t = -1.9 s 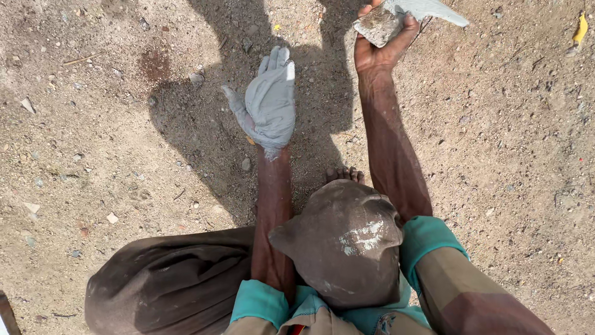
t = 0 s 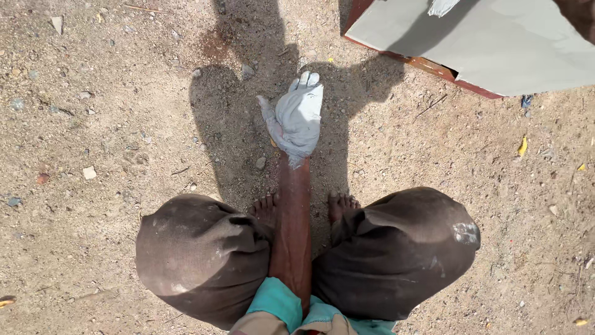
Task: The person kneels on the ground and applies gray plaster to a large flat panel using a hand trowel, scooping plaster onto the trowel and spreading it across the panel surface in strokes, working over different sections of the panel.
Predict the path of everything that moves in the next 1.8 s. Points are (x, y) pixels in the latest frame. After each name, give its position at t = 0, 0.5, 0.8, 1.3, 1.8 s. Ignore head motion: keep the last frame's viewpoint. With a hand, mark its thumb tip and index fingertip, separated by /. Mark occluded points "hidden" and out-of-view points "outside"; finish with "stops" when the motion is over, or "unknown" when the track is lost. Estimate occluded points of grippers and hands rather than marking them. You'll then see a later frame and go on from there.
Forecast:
plaster-coated T-shaped hand trowel: hidden (421, 128) (482, 129) (499, 111) outside
left hand: (250, 96)/(300, 72) (288, 82)/(350, 79) (263, 68)/(319, 70) (271, 67)/(316, 75) (307, 60)/(346, 81)

